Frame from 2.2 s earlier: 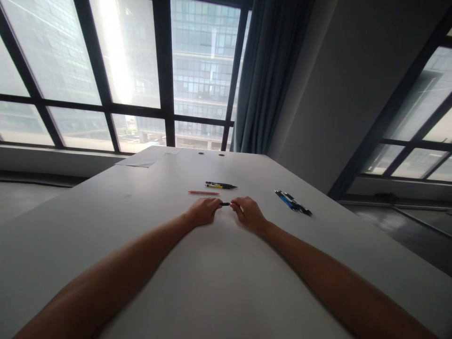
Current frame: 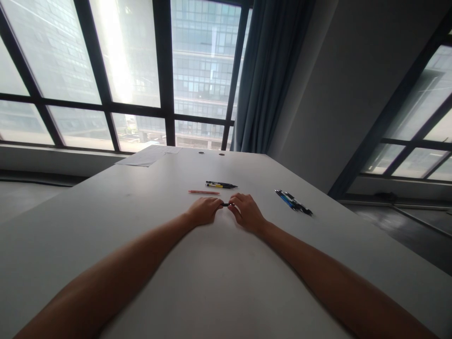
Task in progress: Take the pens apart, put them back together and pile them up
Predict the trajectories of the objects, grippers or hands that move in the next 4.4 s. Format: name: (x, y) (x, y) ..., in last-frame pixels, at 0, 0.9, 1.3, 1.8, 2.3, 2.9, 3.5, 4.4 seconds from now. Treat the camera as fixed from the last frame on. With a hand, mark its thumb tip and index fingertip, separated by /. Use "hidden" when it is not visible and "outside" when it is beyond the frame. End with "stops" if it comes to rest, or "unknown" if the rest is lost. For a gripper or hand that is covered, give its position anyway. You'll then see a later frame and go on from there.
teal and black pen: (222, 204) (223, 205) (227, 200) (236, 202) (238, 210) (237, 210) (251, 206) (240, 208)
left hand: (220, 207)/(222, 207) (221, 208)/(223, 207) (221, 204)/(223, 200) (218, 197)/(219, 194) (217, 199)/(217, 203) (217, 199)/(218, 201) (217, 200)/(217, 203) (235, 234)/(243, 218)
right hand: (229, 205)/(228, 206) (228, 205)/(231, 210) (239, 198)/(239, 202) (228, 209)/(228, 204) (221, 223)/(234, 219) (220, 221)/(233, 217) (233, 198)/(233, 201) (237, 201)/(236, 190)

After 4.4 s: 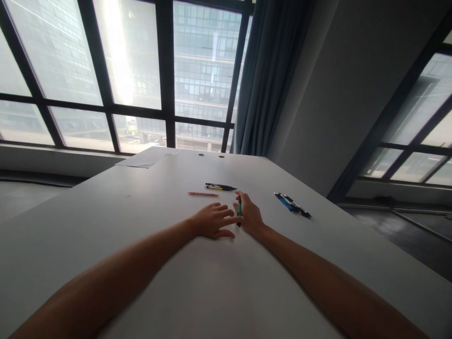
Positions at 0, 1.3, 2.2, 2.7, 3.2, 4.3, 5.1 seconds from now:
teal and black pen: (239, 210) (272, 199) (285, 202) stops
pink pen: (203, 194) (203, 194) (205, 200) (212, 198) (206, 194) stops
left hand: (234, 236)/(242, 221) (223, 214)/(227, 213) (205, 198)/(204, 199) (204, 202)/(209, 201) (203, 195)/(204, 195) (203, 197)/(206, 194) (204, 199)/(208, 196)
right hand: (236, 203)/(235, 193) (268, 198)/(265, 194) (245, 202)/(243, 200) (227, 213)/(232, 202) (216, 244)/(213, 214) (256, 204)/(257, 197) (222, 214)/(225, 219)

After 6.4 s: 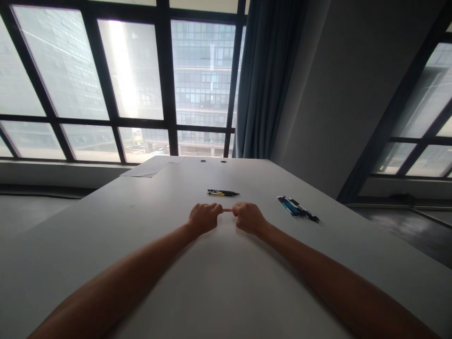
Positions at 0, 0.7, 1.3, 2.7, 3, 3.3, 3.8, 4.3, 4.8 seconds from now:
pink pen: (220, 210) (211, 211) (213, 208) (211, 207) (212, 207) (213, 206) (212, 208) (210, 211) (217, 208)
left hand: (218, 210)/(217, 212) (218, 215)/(221, 216) (225, 211)/(223, 211) (224, 213)/(224, 216) (227, 215)/(225, 219) (226, 215)/(222, 214) (225, 216)/(221, 217) (221, 213)/(221, 215) (216, 209)/(214, 211)
right hand: (240, 216)/(235, 217) (235, 219)/(232, 222) (232, 210)/(238, 218) (226, 216)/(229, 223) (226, 220)/(228, 228) (227, 218)/(232, 226) (228, 223)/(233, 229) (236, 220)/(230, 220) (243, 210)/(237, 211)

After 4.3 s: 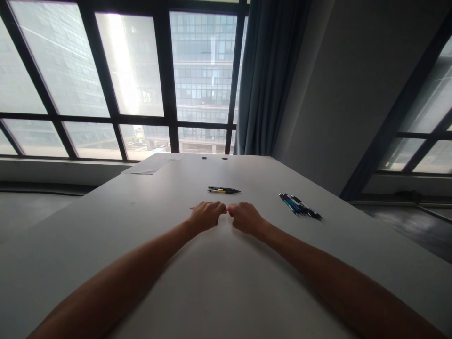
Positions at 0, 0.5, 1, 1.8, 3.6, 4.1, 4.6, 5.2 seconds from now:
pink pen: (210, 208) (218, 206) (218, 204) (213, 203) (205, 197) (206, 199) (212, 202) (215, 205)
left hand: (222, 210)/(222, 212) (217, 206)/(215, 208) (216, 206)/(215, 207) (213, 204)/(211, 205) (204, 199)/(203, 200) (205, 200)/(204, 201) (211, 203)/(210, 204) (215, 205)/(214, 206)
right hand: (237, 217)/(231, 217) (244, 207)/(239, 208) (233, 206)/(233, 207) (232, 210)/(238, 201) (247, 223)/(249, 194) unknown

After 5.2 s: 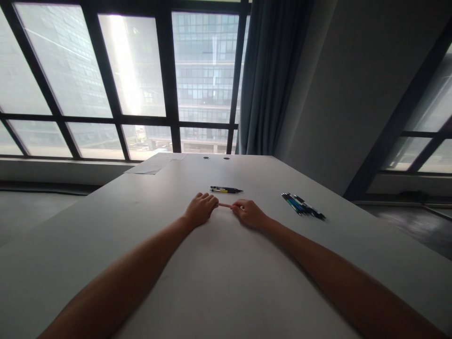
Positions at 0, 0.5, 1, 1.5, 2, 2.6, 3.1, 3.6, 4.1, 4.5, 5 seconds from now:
yellow and black pen: (225, 190) (225, 190) (223, 191) (224, 195) (219, 205) stops
left hand: (218, 204)/(216, 205) (214, 203)/(213, 205) (215, 205)/(213, 204) (225, 206)/(230, 195) (225, 208)/(224, 206) stops
right hand: (233, 207)/(230, 210) (238, 204)/(236, 200) (232, 194)/(232, 192) (232, 197)/(231, 198) (233, 203)/(231, 214) (231, 208)/(232, 216) (232, 208)/(232, 219) (237, 212)/(235, 217) (232, 204)/(232, 213) (231, 206)/(231, 209) (231, 208)/(231, 205)

